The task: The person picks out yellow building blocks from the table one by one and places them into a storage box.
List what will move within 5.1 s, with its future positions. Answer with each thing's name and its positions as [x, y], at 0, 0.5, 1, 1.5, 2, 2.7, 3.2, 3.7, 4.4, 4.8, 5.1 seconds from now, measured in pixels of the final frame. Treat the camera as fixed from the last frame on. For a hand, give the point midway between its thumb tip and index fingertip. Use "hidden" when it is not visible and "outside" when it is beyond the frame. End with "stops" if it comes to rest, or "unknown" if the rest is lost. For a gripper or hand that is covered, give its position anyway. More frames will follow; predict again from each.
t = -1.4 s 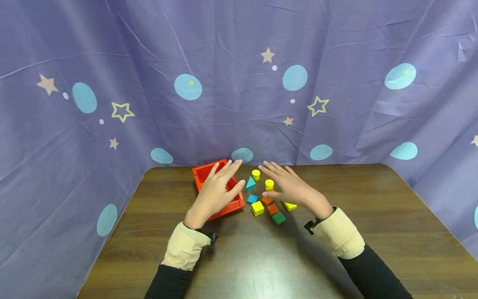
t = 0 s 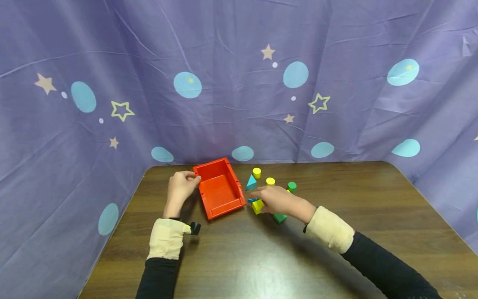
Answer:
yellow cube block: [258, 207] [258, 207] [258, 209] [258, 209] [257, 210] [255, 203] [249, 181] [233, 163] [211, 161] [210, 167] [207, 172]
right hand: [249, 204] [249, 211] [251, 210] [250, 211] [250, 211] [250, 203] [244, 185] [228, 166] [206, 163] [204, 169] [202, 172]

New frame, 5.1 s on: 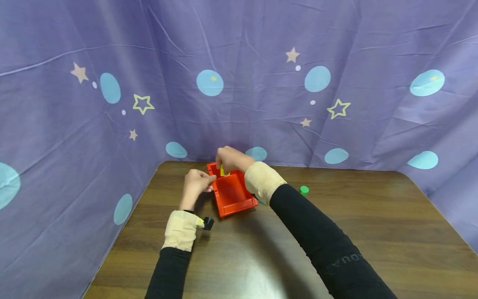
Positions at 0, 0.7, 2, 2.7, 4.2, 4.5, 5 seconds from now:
yellow cube block: [223, 170] [221, 176] [221, 184] stops
right hand: [217, 170] [215, 177] [215, 183] [214, 184] [247, 161] [260, 162] [265, 170]

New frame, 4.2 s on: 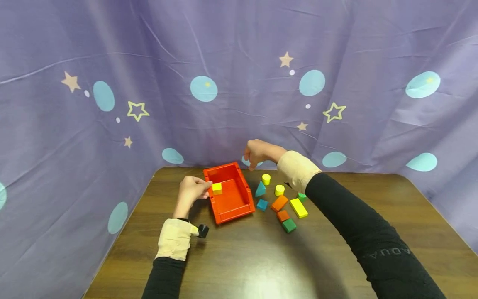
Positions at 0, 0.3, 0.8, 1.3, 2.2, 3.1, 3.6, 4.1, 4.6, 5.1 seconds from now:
yellow cylinder block: [279, 190] [279, 190] [279, 190] [279, 190] [279, 190] [278, 190] [277, 188] [265, 174] [244, 169] [234, 165]
right hand: [243, 166] [256, 166] [262, 174] [271, 188] [273, 192] [273, 192] [270, 189] [258, 177] [238, 171] [229, 167]

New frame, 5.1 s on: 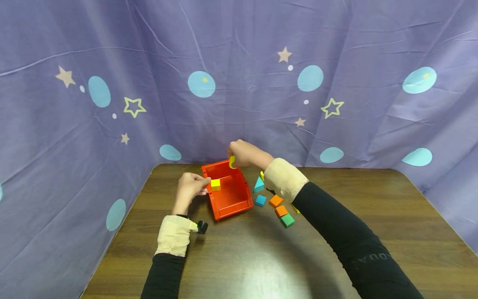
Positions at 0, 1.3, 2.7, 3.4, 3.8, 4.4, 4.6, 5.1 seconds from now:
yellow cylinder block: [232, 162] [224, 168] [224, 180] [226, 184] stops
right hand: [228, 164] [218, 169] [219, 180] stops

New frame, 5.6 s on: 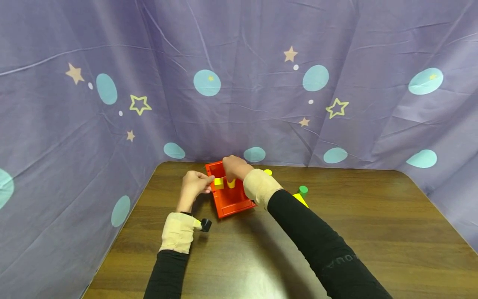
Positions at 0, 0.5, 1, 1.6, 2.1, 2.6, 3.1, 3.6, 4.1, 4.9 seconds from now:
right hand: [225, 178] [226, 172] [238, 163] [259, 165] [262, 169] [261, 174] stops

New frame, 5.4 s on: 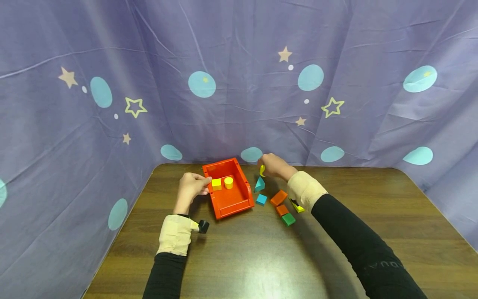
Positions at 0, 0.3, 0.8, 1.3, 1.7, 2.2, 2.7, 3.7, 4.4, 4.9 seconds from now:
yellow cylinder block: [263, 170] [257, 165] [247, 164] [236, 170] [229, 178] [225, 184] [222, 188] [222, 190] stops
right hand: [257, 171] [250, 167] [239, 165] [227, 171] [221, 179] [217, 185] [214, 190] stops

